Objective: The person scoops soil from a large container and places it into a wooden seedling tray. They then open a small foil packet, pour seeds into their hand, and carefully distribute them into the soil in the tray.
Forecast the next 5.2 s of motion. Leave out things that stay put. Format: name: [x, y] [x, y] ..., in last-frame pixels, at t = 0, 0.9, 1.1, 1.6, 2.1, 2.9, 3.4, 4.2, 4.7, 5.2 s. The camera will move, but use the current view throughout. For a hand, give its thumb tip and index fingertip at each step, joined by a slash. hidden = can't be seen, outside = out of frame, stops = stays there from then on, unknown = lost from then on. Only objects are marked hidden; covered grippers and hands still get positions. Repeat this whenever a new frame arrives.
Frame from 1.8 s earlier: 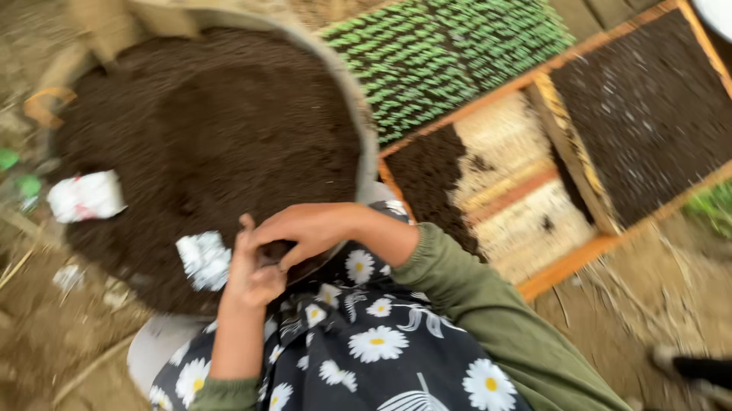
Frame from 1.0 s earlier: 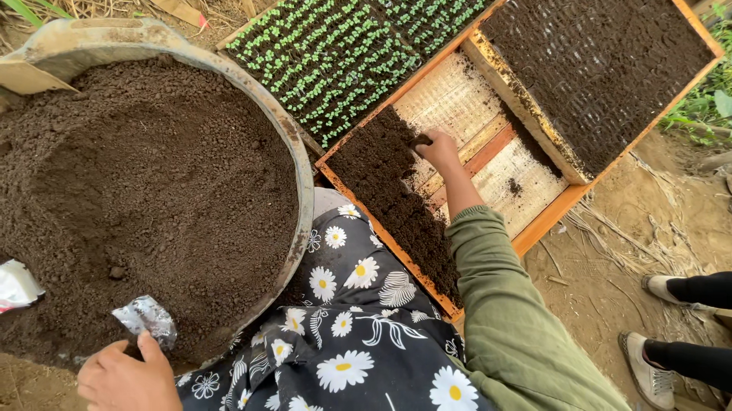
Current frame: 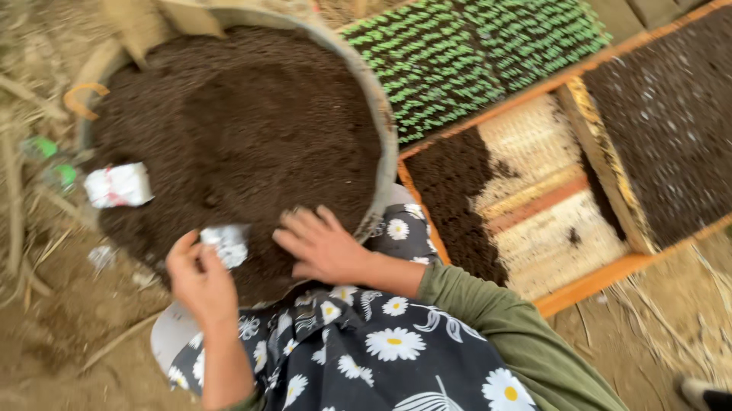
small clear plastic seedling bag: [213, 239] [262, 251] [259, 242] [260, 249] [249, 229] [257, 234] [250, 239] [288, 256] [509, 158] hidden
left hand: [205, 248]/[191, 235] [250, 245]/[262, 255] [238, 242]/[250, 240] [244, 245]/[243, 248] [261, 235]/[257, 231] [245, 224]/[254, 220] [224, 227]/[249, 223] [268, 230]/[260, 229] unknown
right hand: [289, 273]/[275, 232] [268, 241]/[264, 242] [272, 248]/[268, 244] [255, 159]/[263, 158] [261, 169]/[293, 168] [249, 215]/[238, 207] [287, 218]/[274, 198] [308, 265]/[276, 252] [496, 168]/[496, 160] [496, 182]/[497, 161]

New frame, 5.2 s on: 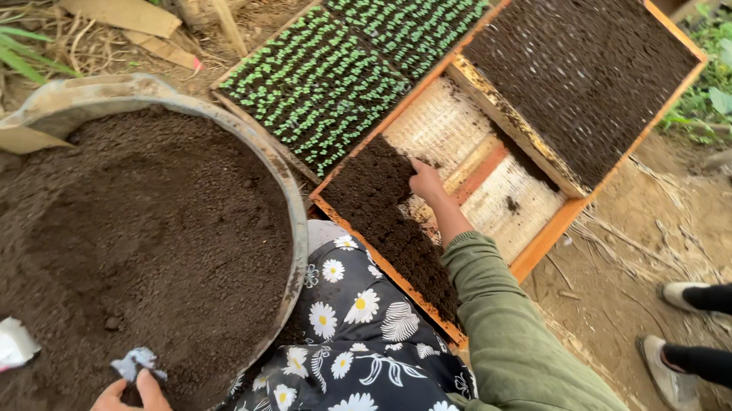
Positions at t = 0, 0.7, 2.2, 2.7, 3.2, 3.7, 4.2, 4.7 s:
small clear plastic seedling bag: hidden [93, 385] [126, 368] [141, 350] [156, 350] [172, 357] [147, 358] [174, 336]
loose stack of shiny plastic bags: [137, 364] [137, 364] [166, 326] [131, 368] stops
left hand: [141, 371]/[123, 386] [91, 404]/[81, 391] [132, 371]/[117, 355] [151, 360]/[144, 351] [138, 364]/[155, 354] [163, 355]/[179, 332] [151, 361]/[156, 356] [191, 331]/[186, 328]
right hand: [417, 180]/[412, 158] [153, 165]/[175, 164] [164, 322]/[162, 333] [150, 336]/[155, 354] [173, 336]/[174, 340] [179, 341]/[158, 339] [191, 264]/[224, 243] [118, 302]/[120, 302]

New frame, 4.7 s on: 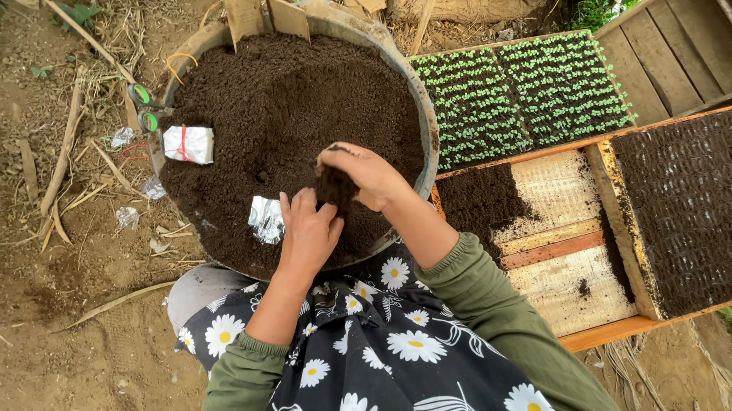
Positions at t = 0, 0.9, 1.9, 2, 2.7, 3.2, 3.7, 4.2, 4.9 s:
small clear plastic seedling bag: [324, 210] [314, 213] [352, 238] [381, 234] hidden hidden hidden hidden hidden
small clear plastic seedling bag: hidden hidden hidden hidden hidden hidden [258, 215] [304, 213] [304, 228]
left hand: [337, 214]/[334, 210] [304, 204]/[315, 198] [340, 212]/[359, 223] [339, 216]/[359, 228] [254, 232]/[241, 232] [245, 222]/[246, 216] [249, 225]/[255, 223] [305, 214]/[307, 219] [293, 214]/[309, 211]
right hand: [322, 159]/[319, 161] [337, 189]/[346, 168] [356, 252]/[332, 230] [383, 245]/[368, 226] [503, 240]/[505, 225] [469, 199]/[476, 186] [336, 199]/[332, 183] [317, 198]/[318, 209] [317, 209]/[305, 204]

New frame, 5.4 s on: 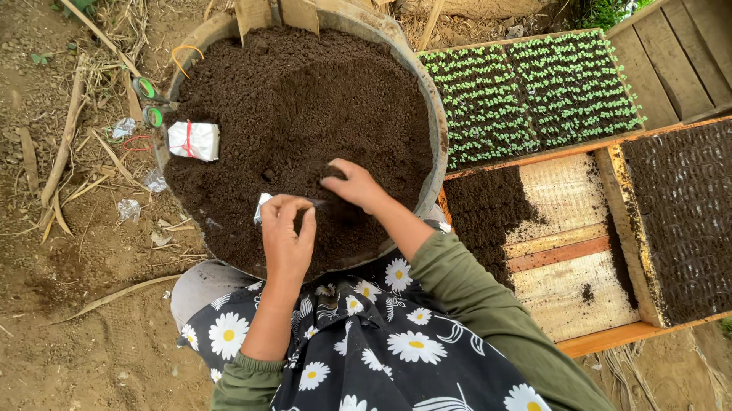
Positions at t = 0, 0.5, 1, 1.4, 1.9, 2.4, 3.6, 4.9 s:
small clear plastic seedling bag: [309, 205] [318, 210] [326, 211] [319, 208] [325, 213] [354, 244] hidden hidden
loose stack of shiny plastic bags: [263, 208] [263, 208] [263, 208] [263, 208] [263, 208] [263, 208] [263, 208] [308, 190]
left hand: [309, 210]/[309, 206] [330, 213]/[326, 211] [308, 200]/[322, 196] [307, 195]/[322, 195] [312, 195]/[325, 200] [344, 216]/[365, 229] [260, 215]/[254, 209] [270, 201]/[256, 186]
right hand: [318, 179]/[322, 169] [315, 162]/[309, 165] [330, 188]/[320, 180] [342, 204]/[340, 185] [339, 207]/[326, 187] [362, 256]/[339, 237] [517, 231]/[521, 215] [326, 183]/[318, 192]

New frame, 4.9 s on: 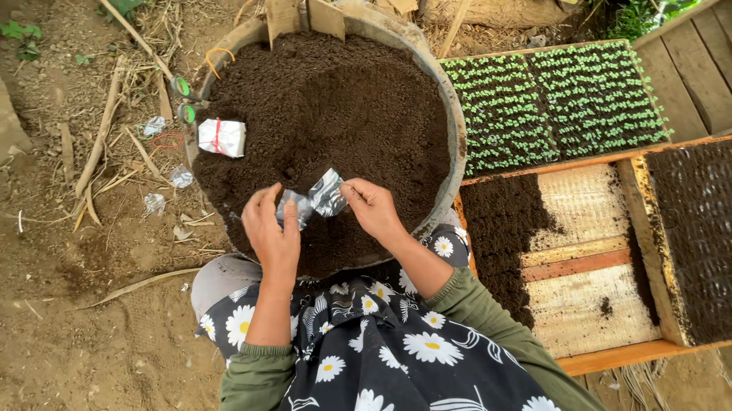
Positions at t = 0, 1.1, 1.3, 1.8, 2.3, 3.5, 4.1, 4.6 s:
small clear plastic seedling bag: [293, 209] [342, 219] [341, 214] [332, 195] [343, 202] [336, 212] [366, 243] [561, 225]
loose stack of shiny plastic bags: [327, 193] [292, 208] stops
left hand: [291, 202]/[279, 187] [322, 208]/[341, 210] [332, 211]/[333, 212] [340, 209]/[338, 206] [355, 213]/[351, 213] [320, 196]/[332, 203] [361, 212]/[375, 223] [281, 211]/[270, 205]
right hand: [345, 186]/[337, 195] [350, 205]/[339, 199] [370, 183]/[375, 172] [374, 163]/[370, 172] [349, 181]/[333, 171] [353, 206]/[339, 183] [373, 252]/[351, 233] [546, 227]/[548, 220]

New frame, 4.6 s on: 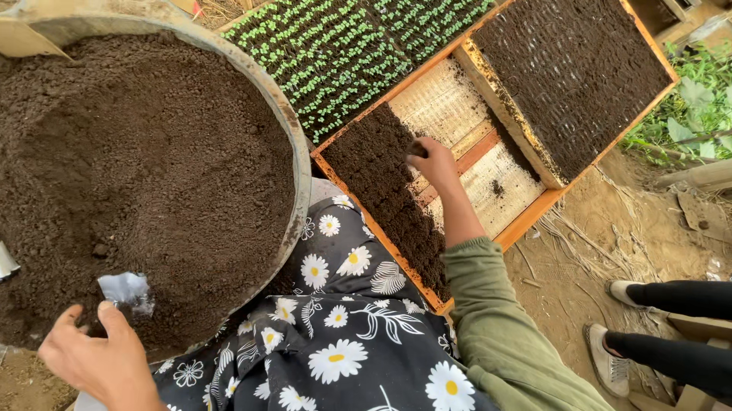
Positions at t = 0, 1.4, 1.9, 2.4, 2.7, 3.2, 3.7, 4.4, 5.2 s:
small clear plastic seedling bag: hidden [93, 294] [163, 283] [168, 282] [169, 278] [120, 277] [153, 274] [145, 272] [141, 280]
left hand: [104, 307]/[83, 309] [85, 311]/[86, 307] [154, 278]/[166, 281] [132, 279]/[151, 258] [154, 274]/[160, 271] [149, 272]/[144, 269] [177, 273]/[168, 271] [102, 263]/[139, 254] [110, 258]/[143, 258]
right hand: [406, 160]/[405, 151] [205, 254]/[192, 241] [138, 262]/[160, 271] [167, 263]/[151, 263] [131, 219]/[133, 217] [135, 209]/[154, 195] [147, 256]/[123, 243] [189, 250]/[166, 226] [134, 281]/[105, 272]

